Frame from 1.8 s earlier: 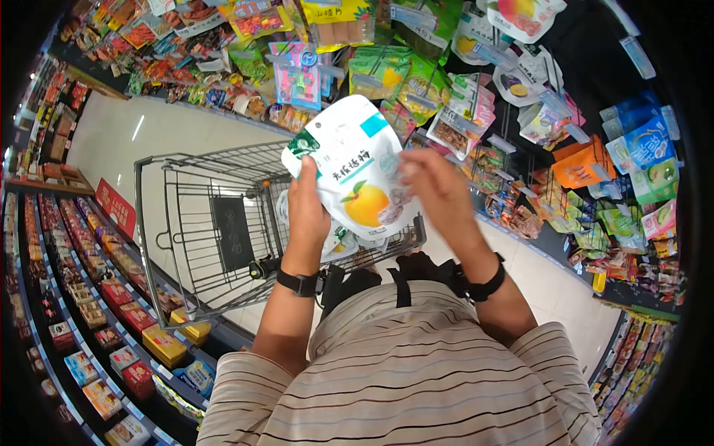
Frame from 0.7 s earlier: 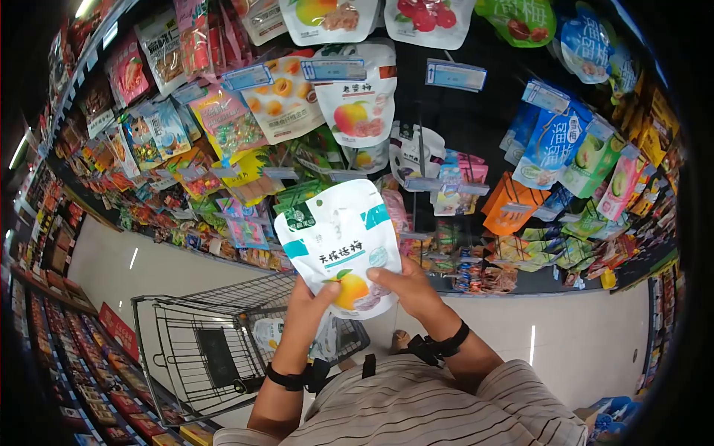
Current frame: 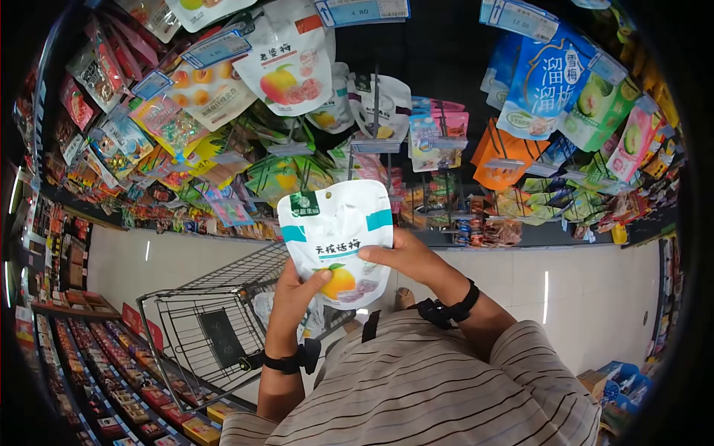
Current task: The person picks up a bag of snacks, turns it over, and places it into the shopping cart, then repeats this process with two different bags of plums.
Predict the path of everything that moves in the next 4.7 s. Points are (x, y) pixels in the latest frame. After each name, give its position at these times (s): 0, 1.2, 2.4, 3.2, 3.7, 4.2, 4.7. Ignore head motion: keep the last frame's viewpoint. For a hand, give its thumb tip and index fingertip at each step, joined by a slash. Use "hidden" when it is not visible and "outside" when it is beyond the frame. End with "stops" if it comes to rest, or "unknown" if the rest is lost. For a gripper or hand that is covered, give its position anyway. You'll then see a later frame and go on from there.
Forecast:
white and teal plum snack bag: (338, 243) (339, 218) (326, 186) (299, 227) (296, 241) (297, 242) (328, 215)
left hand: (328, 272)/(318, 247) (319, 212)/(317, 206) (289, 172)/(286, 169) (302, 214)/(322, 200) (295, 213)/(323, 200) (300, 214)/(319, 201) (303, 199)/(308, 202)
right hand: (363, 253)/(352, 241) (355, 209)/(347, 207) (341, 180)/(336, 176) (316, 257)/(313, 216) (331, 246)/(322, 237) (334, 243)/(328, 230) (337, 212)/(334, 198)

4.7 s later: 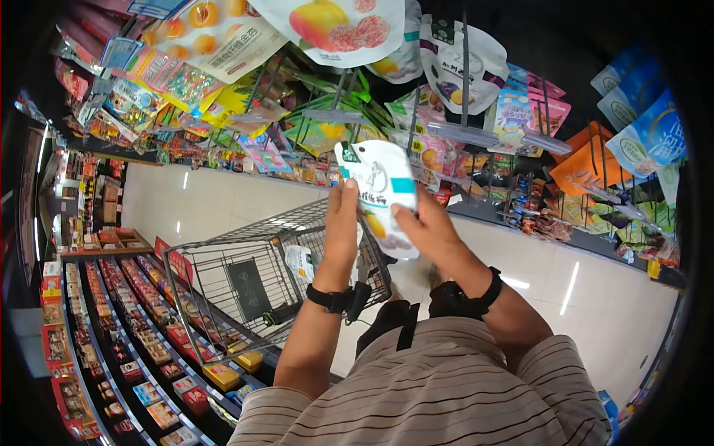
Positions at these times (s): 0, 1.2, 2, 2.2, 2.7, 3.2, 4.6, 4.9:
white and teal plum snack bag: (379, 197) (364, 139) (385, 97) (386, 80) stops
white and purple prune bag: hidden hidden hidden hidden (349, 277) (349, 277) (339, 274) (301, 273)
left hand: (350, 181)/(356, 179) (332, 134)/(333, 129) (320, 205)/(317, 198) (306, 228)/(303, 220) (277, 276)/(283, 280) (334, 276)/(333, 275) (342, 286)/(344, 286) (291, 290)/(293, 286)
right hand: (393, 208)/(392, 185) (384, 140)/(381, 133) (399, 89)/(400, 85) (414, 107)/(416, 95) (382, 259)/(382, 257) (358, 283)/(362, 280) (356, 304)/(360, 300) (345, 302)/(350, 295)

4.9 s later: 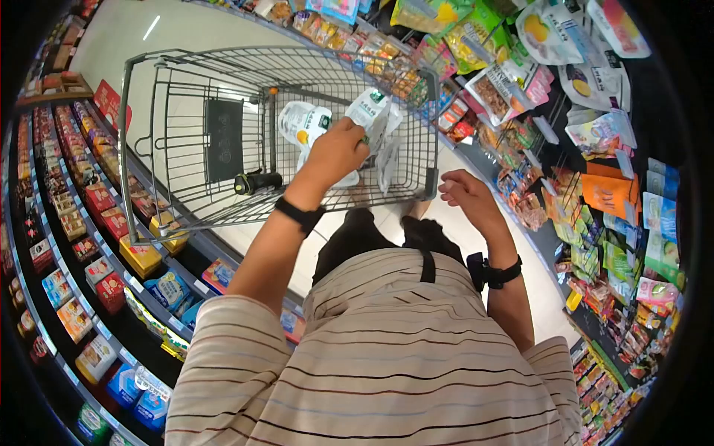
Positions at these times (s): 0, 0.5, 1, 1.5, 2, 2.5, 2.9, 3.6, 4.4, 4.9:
white and purple prune bag: (379, 128) (422, 150) (529, 158) (561, 154) (566, 161) (580, 156) (580, 157) (573, 144) (548, 152) (559, 154)
left hand: (361, 145)/(358, 140) (372, 127)/(397, 117) (526, 134)/(531, 119) (568, 193)/(557, 168) (573, 195)/(562, 178) (587, 211)/(567, 164) (598, 183)/(581, 148) (587, 151)/(597, 153) (567, 156)/(553, 139) (587, 145)/(582, 136)
right hand: (448, 186)/(444, 180) (499, 158)/(477, 126) (575, 180)/(558, 158) (599, 191)/(589, 170) (602, 198)/(591, 178) (609, 195)/(600, 178) (612, 256)/(619, 221) (602, 258)/(609, 239) (587, 187)/(575, 176) (600, 178)/(586, 171)

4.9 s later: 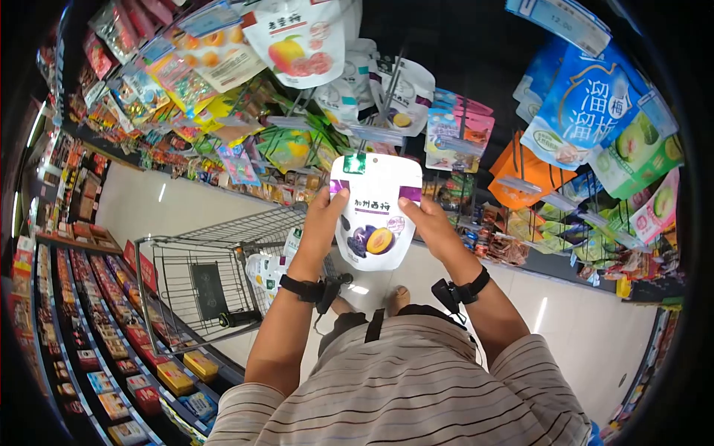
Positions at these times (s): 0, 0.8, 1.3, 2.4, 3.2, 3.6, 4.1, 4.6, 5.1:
white and purple prune bag: (374, 211) (379, 165) (381, 161) (402, 118) stops
white and teal plum snack bag: (260, 269) (260, 269) (260, 269) (260, 269) (260, 269) (260, 269) (258, 268) (250, 275) (213, 257)
left hand: (346, 193)/(350, 187) (354, 146)/(358, 143) (358, 141)/(362, 139) (340, 164)/(338, 161) (230, 260)/(234, 261) (253, 268)/(253, 266) (262, 257)/(266, 253) (236, 266)/(238, 266) (183, 260)/(180, 260)
right hand: (402, 200)/(395, 205) (412, 155)/(403, 154) (416, 152)/(408, 149) (414, 210)/(409, 208) (317, 245)/(319, 248) (316, 246)/(318, 241) (309, 262)/(313, 259) (303, 260)/(306, 259) (260, 252)/(263, 248)

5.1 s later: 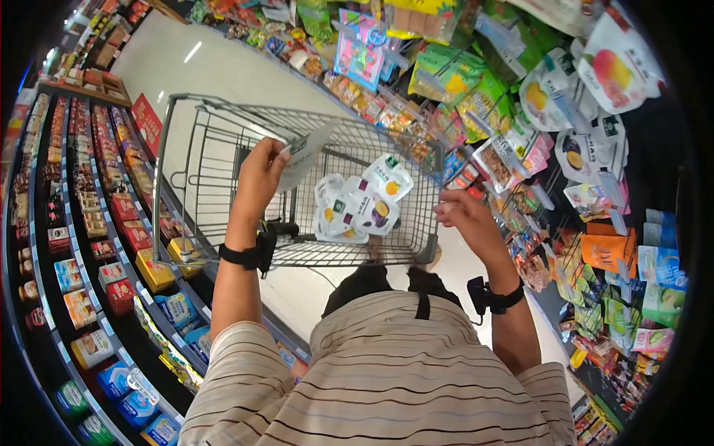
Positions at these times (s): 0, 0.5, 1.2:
white and teal plum snack bag: (303, 156) (430, 153) (476, 182)
left hand: (287, 155)/(281, 154) (499, 162)/(492, 155) (507, 167)/(498, 146)
right hand: (449, 208)/(441, 199) (459, 239)/(492, 165) (565, 204)/(542, 193)

